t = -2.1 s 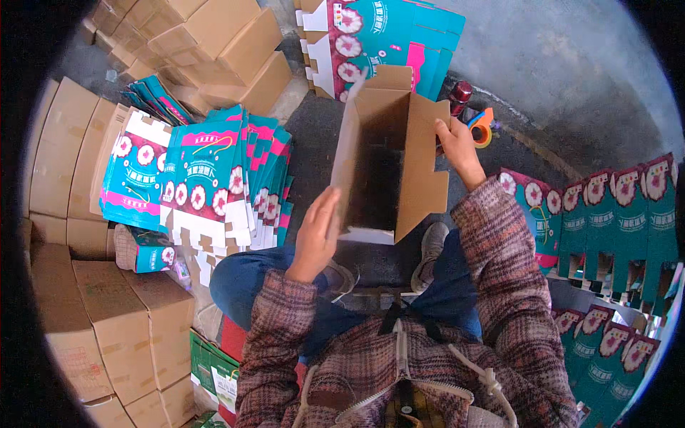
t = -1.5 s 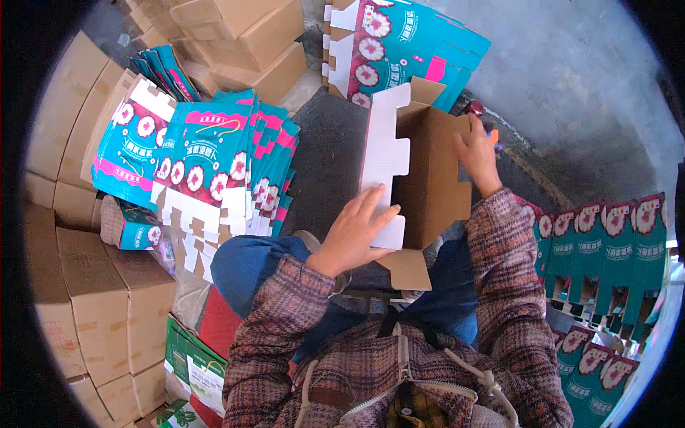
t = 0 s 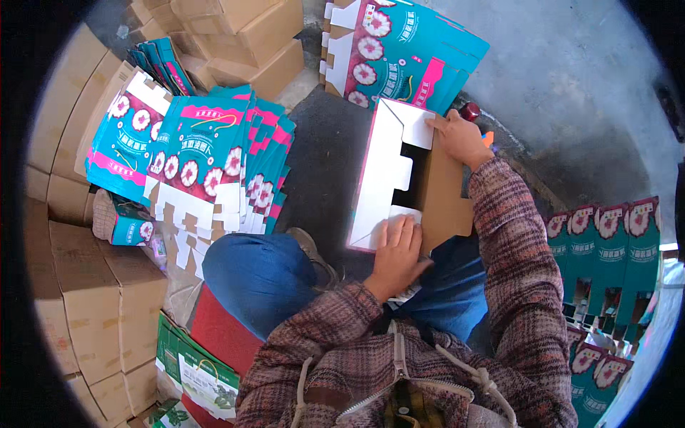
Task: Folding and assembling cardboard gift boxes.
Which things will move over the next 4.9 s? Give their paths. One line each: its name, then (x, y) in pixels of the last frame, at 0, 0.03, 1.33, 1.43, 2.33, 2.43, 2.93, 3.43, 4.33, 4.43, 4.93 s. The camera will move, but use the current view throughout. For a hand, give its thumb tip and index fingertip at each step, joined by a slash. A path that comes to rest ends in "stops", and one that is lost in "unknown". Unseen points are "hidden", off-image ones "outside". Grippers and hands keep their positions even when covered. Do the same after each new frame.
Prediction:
teal and pink cardboard gift box: (412, 180) (413, 181) (387, 195) (385, 197) (384, 184) (377, 166) (387, 193) (392, 210) (393, 203) (395, 208) (394, 212)
left hand: (420, 253)/(417, 226) (420, 251)/(417, 225) (383, 247)/(375, 219) (382, 247)/(374, 220) (326, 219)/(323, 197) (322, 214)/(313, 192) (315, 223)/(319, 218) (338, 226)/(335, 216) (354, 231)/(342, 221) (354, 231)/(344, 223) (319, 231)/(329, 230)
right hand: (442, 129)/(429, 118) (443, 130)/(430, 119) (430, 215)/(417, 190) (427, 214)/(416, 190) (467, 151)/(452, 160) (476, 145)/(460, 154) (459, 162)/(448, 161) (439, 167)/(442, 173) (434, 169)/(439, 129) (434, 166)/(432, 134) (429, 194)/(434, 171)

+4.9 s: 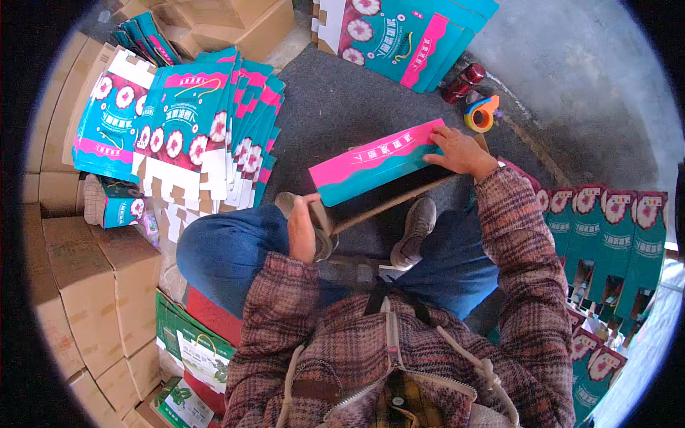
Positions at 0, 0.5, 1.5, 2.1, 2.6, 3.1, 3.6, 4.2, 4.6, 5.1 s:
teal and pink cardboard gift box: (387, 177) (391, 175) (410, 158) (522, 198) (514, 204) (542, 197) stops
teal and pink cardboard gift box: (183, 128) (183, 128) (183, 128) (183, 128) (183, 128) (183, 128) (183, 128) (173, 132) (155, 136) (153, 104)
left hand: (305, 198)/(317, 196) (336, 197)/(324, 185) (359, 184)/(352, 176) (483, 216)/(481, 201) (493, 218)/(491, 219) (453, 230)/(457, 209) (211, 206)/(214, 196) (197, 170)/(206, 165) (169, 170)/(177, 166) (165, 172)/(170, 170)
right hand: (427, 157)/(432, 133) (457, 130)/(468, 130) (477, 142)/(485, 132) (533, 257)/(541, 247) (528, 261)/(530, 259) (547, 277)/(553, 272) (485, 168)/(477, 157) (446, 166)/(443, 157) (443, 166)/(441, 154) (453, 176)/(452, 163)

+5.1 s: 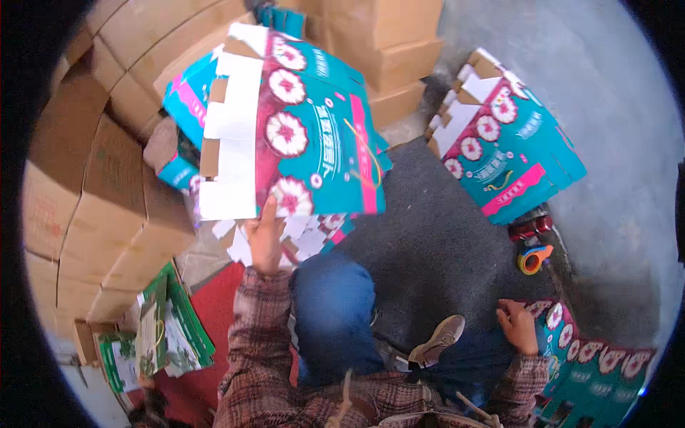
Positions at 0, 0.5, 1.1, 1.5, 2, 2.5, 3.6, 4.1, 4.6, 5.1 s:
teal and pink cardboard gift box: (294, 128) (435, 193) (437, 223) (454, 243) (451, 248) (445, 251) (483, 248) (491, 259) (486, 271) (493, 273)
left hand: (271, 195)/(276, 196) (338, 144)/(342, 136) (358, 157)/(365, 150) (354, 156)/(362, 147) (371, 174)/(378, 163) (403, 173)/(393, 146) (425, 246)/(423, 227) (424, 277)/(456, 250) (432, 308)/(464, 271) (437, 315)/(464, 278)
right hand: (501, 309)/(504, 299) (509, 312)/(513, 300) (575, 283)/(587, 271) (572, 266)/(573, 254) (545, 278)/(549, 257) (504, 259)/(492, 268) (556, 243)/(544, 241) (547, 233)/(536, 238) (544, 236)/(538, 240) (541, 233)/(541, 221)

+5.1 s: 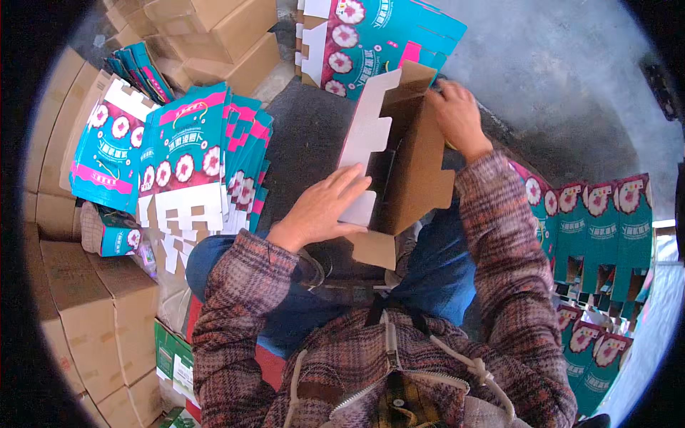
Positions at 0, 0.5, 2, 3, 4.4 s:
teal and pink cardboard gift box: (398, 158) (403, 167) (386, 165) (370, 158) (337, 162)
left hand: (363, 227)/(368, 177) (367, 236)/(372, 202) (354, 234)/(362, 202) (369, 226)/(363, 214) (289, 191)/(268, 176)
right hand: (441, 101)/(436, 90) (438, 94)/(454, 74) (427, 96)/(416, 107) (431, 104)/(422, 116) (399, 126)/(401, 110)

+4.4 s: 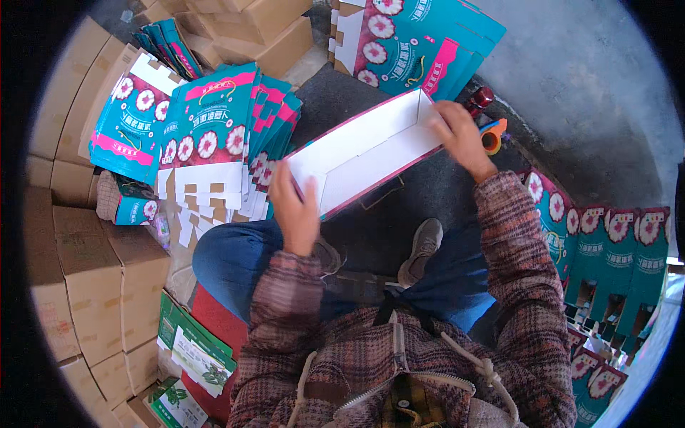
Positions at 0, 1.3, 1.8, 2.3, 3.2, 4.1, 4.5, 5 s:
teal and pink cardboard gift box: (364, 153) (381, 174) (382, 174) (388, 175) (382, 175) (388, 171) (532, 142) (568, 225)
left hand: (311, 178)/(291, 161) (294, 175)/(306, 165) (324, 175)/(322, 176) (342, 183)/(329, 180) (334, 199)/(318, 182) (337, 188)/(338, 186) (455, 181)/(447, 153) (528, 272)/(528, 231)
right hand: (430, 123)/(434, 107) (452, 123)/(437, 128) (425, 148)/(434, 140) (437, 109)/(438, 121) (440, 130)/(455, 120) (436, 158)/(441, 147) (588, 196)/(601, 182) (580, 283)/(575, 279)

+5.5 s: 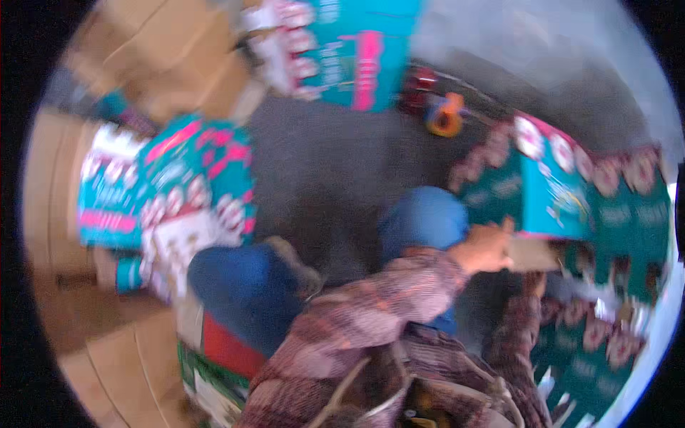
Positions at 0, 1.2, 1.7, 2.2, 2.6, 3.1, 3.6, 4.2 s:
teal and pink cardboard gift box: (177, 187) (177, 187) (177, 187) (177, 187) (177, 187) (188, 198) (193, 193) (173, 193)
left hand: (506, 262)/(506, 219) (313, 199)/(302, 182) (318, 186)/(309, 176) (326, 180)/(318, 175) (201, 211)/(201, 200) (233, 233)/(237, 234) (232, 222)/(236, 226) (209, 219)/(211, 212)
right hand: (541, 266)/(536, 258) (373, 224)/(364, 210) (378, 206)/(372, 193) (377, 198)/(374, 187) (378, 196)/(376, 185) (376, 201)/(375, 193) (387, 194)/(385, 184) (368, 190)/(366, 178)

